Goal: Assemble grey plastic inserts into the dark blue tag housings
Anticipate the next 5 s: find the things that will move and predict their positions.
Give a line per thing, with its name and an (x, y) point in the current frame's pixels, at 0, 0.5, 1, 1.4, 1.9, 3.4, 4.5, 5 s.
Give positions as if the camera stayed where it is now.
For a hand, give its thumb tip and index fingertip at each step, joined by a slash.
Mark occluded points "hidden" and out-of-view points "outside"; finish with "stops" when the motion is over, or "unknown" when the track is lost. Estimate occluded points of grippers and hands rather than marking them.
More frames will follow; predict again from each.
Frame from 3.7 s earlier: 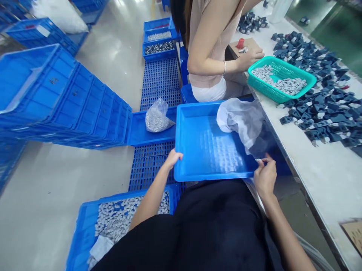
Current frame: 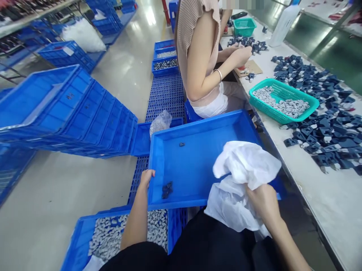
shallow blue plastic tray: (206, 160) (214, 164) (228, 159) (230, 154) stops
white cloth sheet: (240, 183) (247, 162) (252, 143) stops
dark blue tag housing: (182, 145) (182, 145) (182, 145) hidden hidden outside outside outside
grey plastic insert: hidden hidden hidden hidden (269, 195) outside outside outside
left hand: (157, 167)/(157, 171) (173, 168)/(172, 173) (186, 161)/(181, 166) (213, 147)/(210, 141) (214, 177)/(210, 174) outside outside outside

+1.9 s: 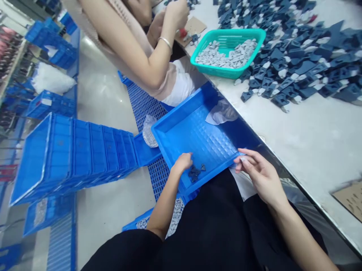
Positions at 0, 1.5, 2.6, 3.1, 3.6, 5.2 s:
grey plastic insert: (243, 159) outside outside outside outside hidden
left hand: (199, 160)/(197, 158) outside outside outside outside unknown
right hand: (244, 158)/(238, 152) outside outside unknown

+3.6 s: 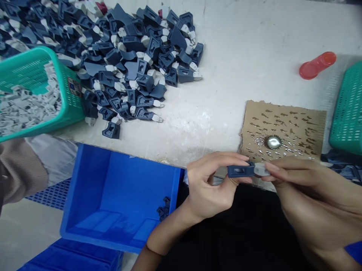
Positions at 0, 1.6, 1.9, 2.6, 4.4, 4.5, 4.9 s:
dark blue tag housing: (241, 171) outside stops
grey plastic insert: (262, 170) outside stops
dark blue tag housing: hidden hidden hidden (149, 180) (257, 153) (256, 160) (257, 166)
right hand: (271, 174)/(267, 176) (353, 115)/(349, 115) outside outside unknown

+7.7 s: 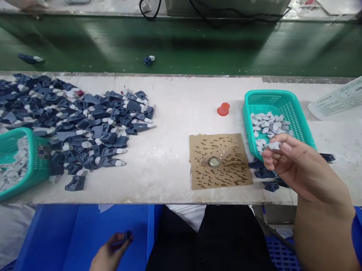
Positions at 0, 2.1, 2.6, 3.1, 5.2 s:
dark blue tag housing: hidden (145, 182) (137, 183) (177, 170) (144, 71)
grey plastic insert: (274, 145) hidden hidden (200, 174) (150, 70)

